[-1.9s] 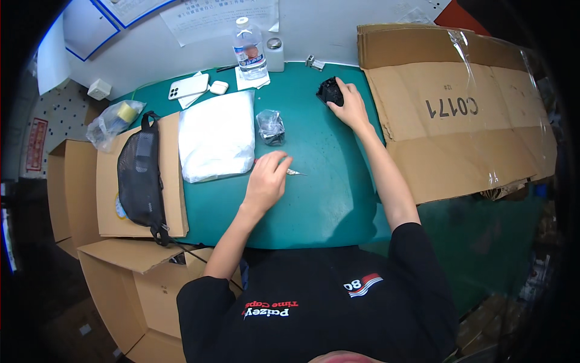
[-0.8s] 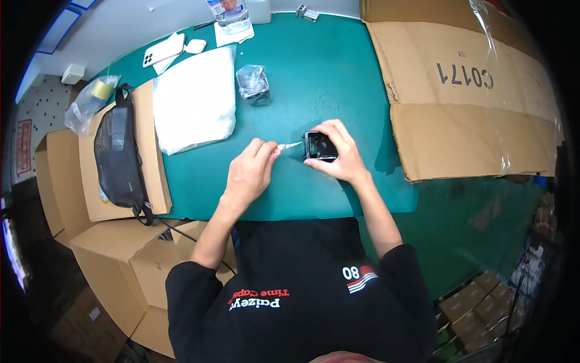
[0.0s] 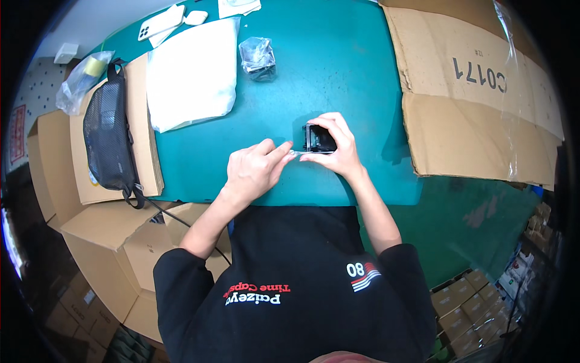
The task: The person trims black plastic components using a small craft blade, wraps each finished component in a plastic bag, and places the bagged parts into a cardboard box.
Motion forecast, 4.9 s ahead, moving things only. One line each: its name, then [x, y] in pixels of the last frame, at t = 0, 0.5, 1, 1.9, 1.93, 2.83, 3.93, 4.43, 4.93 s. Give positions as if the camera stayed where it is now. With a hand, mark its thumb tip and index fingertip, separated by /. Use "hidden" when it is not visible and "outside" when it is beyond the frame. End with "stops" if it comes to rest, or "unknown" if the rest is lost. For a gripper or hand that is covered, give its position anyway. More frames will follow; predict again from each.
black plastic component: [320, 137] [320, 138] [320, 138] [320, 139] [320, 139] [311, 154] [325, 180] [334, 182] [336, 179]
red-handled craft blade: [298, 152] [297, 152] [298, 152] [298, 135] [298, 134] [294, 134] [311, 159] [314, 168] [306, 172]
left hand: [290, 157]/[289, 145] [292, 155]/[287, 147] [293, 155]/[290, 148] [291, 138]/[286, 132] [290, 137]/[286, 131] [286, 137]/[291, 126] [294, 164]/[309, 148] [297, 175]/[313, 156] [316, 170]/[321, 146]
right hand: [299, 159]/[311, 122] [300, 160]/[311, 122] [300, 160]/[312, 122] [298, 159]/[319, 123] [298, 159]/[319, 123] [315, 175]/[314, 131] [353, 202]/[319, 142] [366, 213]/[329, 144] [362, 210]/[334, 136]

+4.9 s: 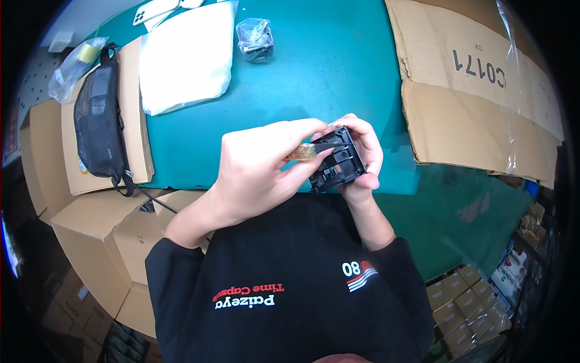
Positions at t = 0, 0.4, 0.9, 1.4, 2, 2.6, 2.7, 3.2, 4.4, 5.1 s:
black plastic component: [337, 161] [337, 163] [348, 163] [342, 168] [344, 170] [345, 173] [346, 173] [353, 143] [323, 147] [323, 142]
red-handled craft blade: [305, 152] [312, 157] [304, 161] [322, 168] [324, 173] [324, 173] [324, 173] [298, 175] [307, 163] [304, 160]
left hand: [316, 150]/[323, 124] [320, 145]/[331, 129] [300, 167]/[297, 158] [298, 180]/[299, 166] [300, 185]/[299, 173] [289, 181]/[290, 170] [284, 179]/[289, 167] [293, 181]/[296, 152] [298, 167]/[294, 148] [296, 163]/[295, 139]
right hand: [366, 192]/[334, 117] [366, 192]/[332, 116] [380, 221]/[352, 124] [355, 235]/[357, 141] [343, 234]/[353, 145] [333, 230]/[347, 146] [333, 230]/[346, 147] [409, 136]/[348, 109] [357, 103]/[305, 120] [352, 106]/[306, 119]

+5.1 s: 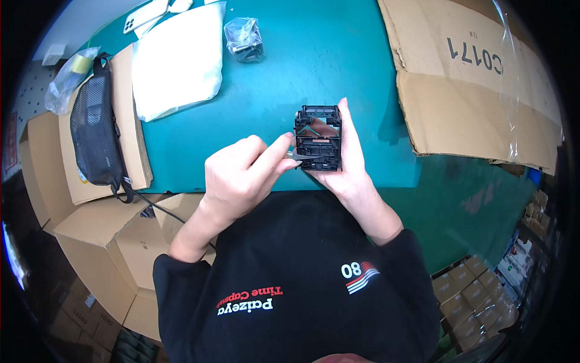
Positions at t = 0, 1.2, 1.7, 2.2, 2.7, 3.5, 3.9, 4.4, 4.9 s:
black plastic component: [318, 138] [310, 153] [314, 171] [310, 183] [311, 180] [284, 106] stops
red-handled craft blade: [298, 157] [263, 174] [257, 192] [269, 207] [254, 208] [223, 136] [205, 143] stops
clear plastic bag: hidden hidden hidden hidden hidden hidden hidden [176, 65] [257, 163]
left hand: [291, 161]/[288, 137] [300, 178]/[289, 119] [292, 192]/[289, 157] [274, 196]/[298, 175] [279, 211]/[288, 172] [234, 130]/[228, 130] [202, 88]/[191, 76] [188, 75]/[186, 71] [234, 139]/[218, 106]
right hand: [346, 99]/[299, 115] [308, 222]/[318, 103] [300, 210]/[320, 125] [305, 233]/[309, 143] [302, 229]/[312, 141] [285, 123]/[295, 85] [295, 119]/[311, 81] [316, 115]/[324, 94] [268, 122]/[265, 120]

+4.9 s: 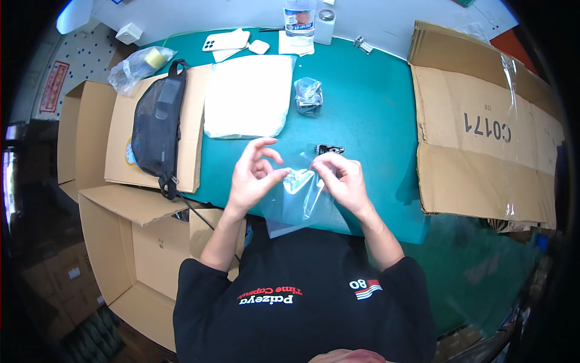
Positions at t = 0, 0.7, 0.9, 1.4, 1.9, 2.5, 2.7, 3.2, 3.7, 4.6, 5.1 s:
black plastic component: [330, 151] [330, 151] [330, 151] [330, 151] [330, 151] [330, 151] [331, 157] [338, 184] [331, 174] [333, 159] [344, 166]
clear plastic bag: [299, 198] [310, 183] [318, 189] [323, 190] [325, 178] [360, 170] [369, 171] [346, 165] [341, 150] [335, 152] [341, 161]
left hand: [286, 175]/[278, 146] [317, 187]/[301, 187] [308, 192]/[291, 193] [319, 193]/[314, 175] [299, 173]/[305, 168] [327, 176]/[332, 135] [321, 171]/[322, 143] [326, 196]/[332, 174] [321, 190]/[322, 167] [335, 179]/[316, 153] [318, 170]/[318, 160]
right hand: [315, 168]/[312, 166] [299, 203]/[310, 193] [331, 190]/[335, 190] [340, 189]/[341, 186] [344, 183]/[345, 168] [377, 160]/[373, 155] [382, 161]/[378, 160] [360, 161]/[343, 159] [356, 170]/[360, 153] [324, 184]/[331, 174] [351, 170]/[356, 176]

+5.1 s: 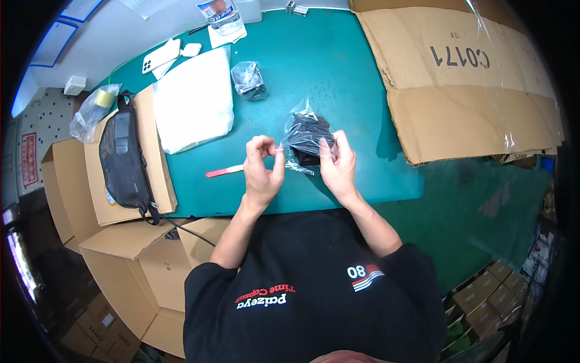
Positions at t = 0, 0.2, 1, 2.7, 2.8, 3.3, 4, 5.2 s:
black plastic component: [309, 139] [315, 131] [299, 152] [304, 118] [302, 117] [301, 112] [192, 250] [192, 244]
bagged black plastic component: [249, 81] [249, 81] [249, 81] [262, 94] [273, 115] [270, 115] [190, 272] [186, 231]
clear plastic bag: [304, 134] [312, 132] [297, 147] [303, 115] [301, 114] [301, 110] [193, 249] [192, 244]
left hand: [283, 151]/[278, 141] [303, 168]/[301, 159] [279, 154]/[279, 138] [267, 110]/[263, 90] [274, 132]/[276, 112] [293, 138]/[297, 112] [189, 271]/[182, 256] [183, 239]/[177, 237]
right hand: [320, 140]/[327, 145] [323, 134]/[332, 140] [306, 166]/[305, 144] [303, 136]/[305, 126] [300, 134]/[302, 124] [301, 130]/[302, 118] [342, 104]/[339, 100] [318, 106]/[315, 103]

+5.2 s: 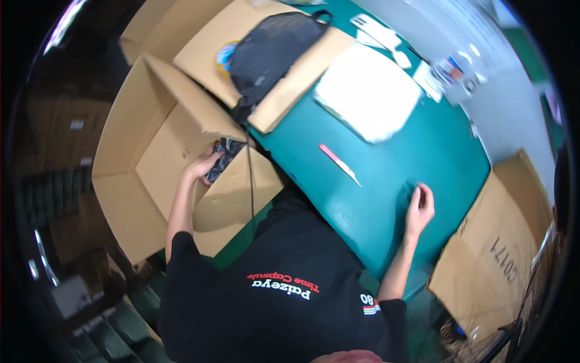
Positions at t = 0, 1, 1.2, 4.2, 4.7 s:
left hand: [219, 153]/[213, 145] [417, 318]/[410, 319] [405, 322]/[392, 322] [312, 141]/[317, 130] [309, 139]/[315, 129]
right hand: [417, 188]/[417, 184] [313, 232]/[314, 230] [321, 249]/[324, 248] unknown

